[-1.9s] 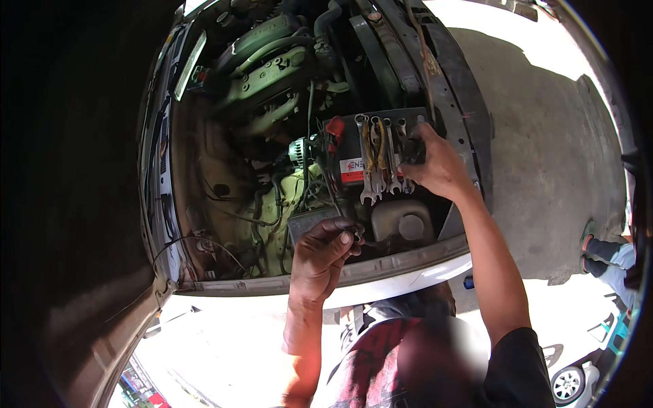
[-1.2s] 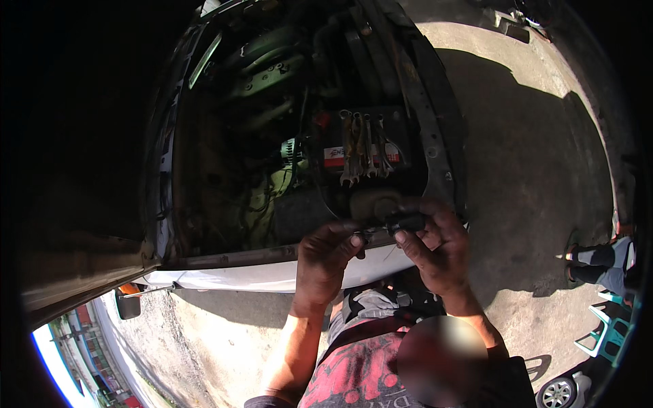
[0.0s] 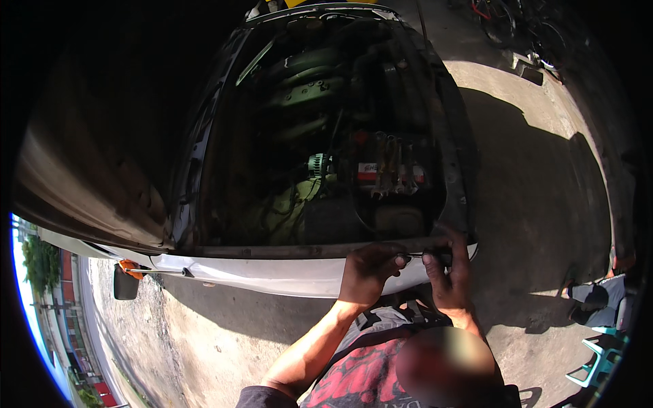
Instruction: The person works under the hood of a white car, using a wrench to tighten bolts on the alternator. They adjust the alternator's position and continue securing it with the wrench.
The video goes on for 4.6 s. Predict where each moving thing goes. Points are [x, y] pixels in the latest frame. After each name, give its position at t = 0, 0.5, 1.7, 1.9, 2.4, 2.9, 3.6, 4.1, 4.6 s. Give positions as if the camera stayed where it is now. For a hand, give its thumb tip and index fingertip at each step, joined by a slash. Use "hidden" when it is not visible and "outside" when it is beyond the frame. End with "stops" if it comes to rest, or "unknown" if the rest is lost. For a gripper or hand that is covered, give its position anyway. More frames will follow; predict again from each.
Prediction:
dark rag: [438, 255] [454, 266] [460, 320] [460, 320] [455, 321] [475, 334] [476, 303] [482, 265] [495, 228]
long metal bolt: [414, 255] [438, 254] [450, 351] [431, 336] [415, 328] hidden hidden hidden [470, 242]
left hand: [403, 261]/[402, 254] [425, 254]/[426, 250] [449, 350]/[449, 350] [429, 334]/[428, 335] [414, 327]/[412, 328] [466, 328]/[465, 324] [459, 300]/[457, 295] [464, 264]/[463, 261] [470, 237]/[466, 246]
right hand: [429, 255]/[439, 225] [451, 261]/[469, 231] [463, 353]/[471, 339] [449, 334]/[458, 333] [462, 323]/[458, 320] [474, 340]/[483, 328] [484, 297]/[479, 299] [492, 255]/[488, 254] [506, 207]/[497, 210]

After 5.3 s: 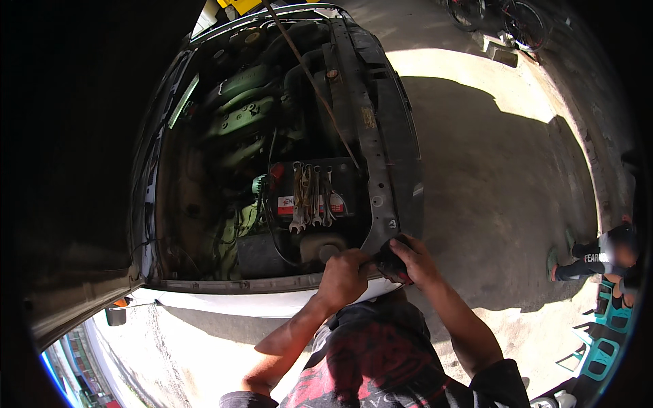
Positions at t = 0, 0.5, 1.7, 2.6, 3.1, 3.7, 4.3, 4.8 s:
dark rag: [393, 259] [377, 185] [373, 190] stops
long metal bolt: [369, 263] hidden [340, 254] [336, 254] hidden hidden hidden hidden
left hand: [370, 265]/[370, 259] [323, 246]/[324, 238] [329, 263]/[329, 242] [320, 270]/[328, 243] [317, 272]/[318, 235] [316, 275]/[317, 241] [259, 215]/[263, 207] [256, 173]/[257, 171]
right hand: [391, 240]/[385, 244] [379, 200]/[387, 174] [356, 253]/[352, 230] [351, 256]/[346, 233] [342, 271]/[336, 240] [332, 266]/[323, 235] [326, 211]/[330, 196] [322, 188]/[329, 178]

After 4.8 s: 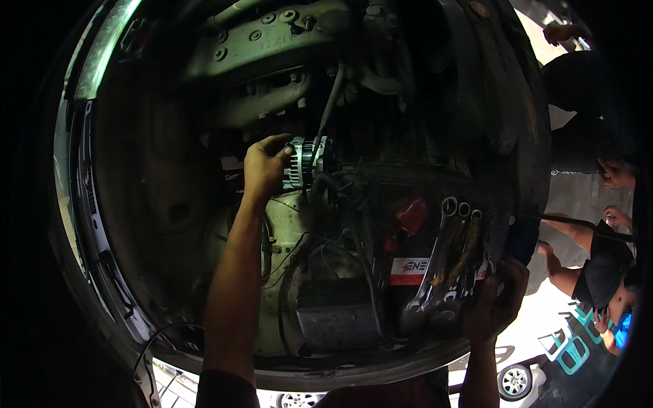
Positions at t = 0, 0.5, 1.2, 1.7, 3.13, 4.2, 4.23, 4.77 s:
silver alternator: [304, 162] [304, 162] [304, 162] [304, 162] [301, 151] [323, 139] [327, 140] [364, 140]
left hand: [292, 148]/[291, 140] [317, 138]/[322, 123] [327, 141]/[326, 123] [332, 145]/[325, 147] [278, 149]/[263, 148] [300, 141]/[284, 147] [304, 140]/[288, 146] [346, 147]/[333, 137]
right hand: [490, 276]/[503, 260] [361, 136]/[363, 135] [345, 142]/[349, 143] [341, 144]/[342, 144] [338, 146]/[339, 161] [370, 128]/[360, 143] [374, 130]/[366, 143] [412, 133]/[402, 140]

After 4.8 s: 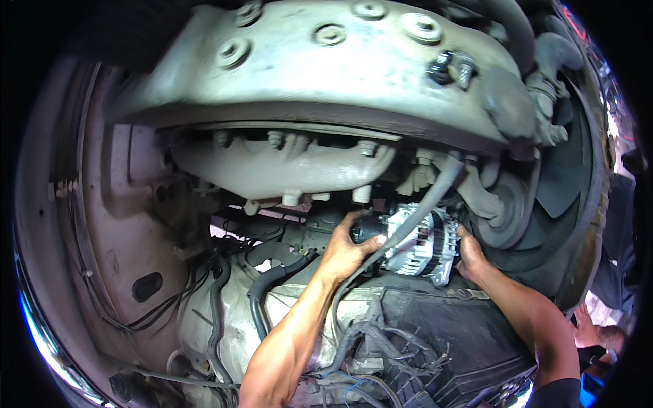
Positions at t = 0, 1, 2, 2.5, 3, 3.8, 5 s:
silver alternator: [413, 240] [412, 243] [408, 234] [414, 225] [417, 224] [421, 222] [431, 216]
left hand: [386, 240]/[367, 213] [383, 238]/[359, 223] [380, 231]/[361, 226] [376, 221]/[369, 221] [379, 221]/[371, 224] [357, 221]/[368, 217] [383, 213]/[387, 210]
right hand: [455, 223]/[439, 226] [454, 228]/[440, 231] [423, 269]/[450, 221] [448, 244]/[461, 211] [452, 251]/[454, 210] [454, 246]/[457, 203] [463, 246]/[480, 201]

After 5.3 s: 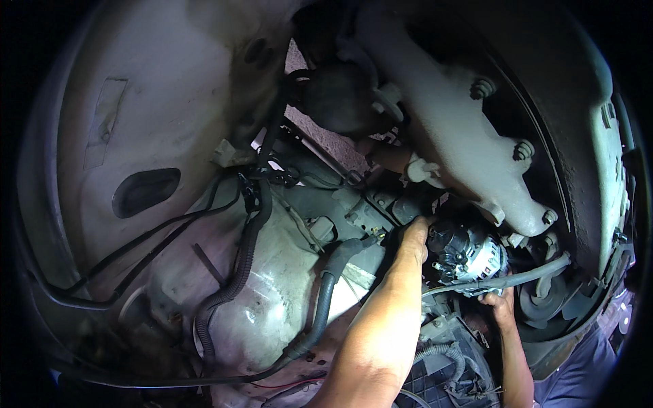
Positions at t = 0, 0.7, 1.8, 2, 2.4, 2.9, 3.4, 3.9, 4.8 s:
left hand: [431, 215]/[437, 218] [429, 213]/[436, 214] [425, 211]/[435, 218] [424, 212]/[433, 217] [427, 213]/[433, 216] [429, 219]/[425, 222] [428, 223]/[428, 225] [425, 221]/[426, 222] [423, 215]/[431, 218]
right hand: [488, 298]/[498, 271] [487, 298]/[494, 274] [476, 301]/[488, 277] [475, 302]/[491, 274] [472, 305]/[493, 273] [475, 303]/[488, 273] [475, 302]/[486, 275] [480, 300]/[487, 275] [480, 302]/[483, 281]

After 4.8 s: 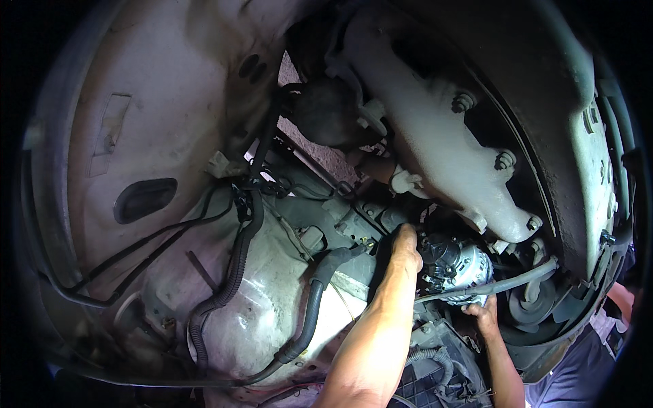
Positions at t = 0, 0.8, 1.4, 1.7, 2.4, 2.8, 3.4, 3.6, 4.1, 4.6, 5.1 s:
silver alternator: [458, 269] [456, 268] [451, 271] [444, 271] [429, 271] [425, 274] [424, 274] [426, 275] [443, 274] [460, 263] [466, 257]
left hand: [413, 225]/[420, 228] [420, 233]/[420, 237] [420, 232]/[410, 234] [419, 224]/[400, 238] [414, 229]/[393, 238] [413, 231]/[387, 243] [411, 232]/[380, 246] [410, 235]/[381, 248] [434, 231]/[418, 248] [436, 212]/[429, 229] [418, 225]/[419, 230]
right hand: [470, 309]/[473, 289] [470, 308]/[475, 284] [452, 310]/[477, 283] [450, 308]/[478, 281] [469, 263]/[449, 263] [463, 271]/[449, 272] [461, 271]/[446, 270] [462, 271]/[448, 270] [480, 269]/[459, 264] [498, 277]/[478, 267] [475, 284]/[487, 268]

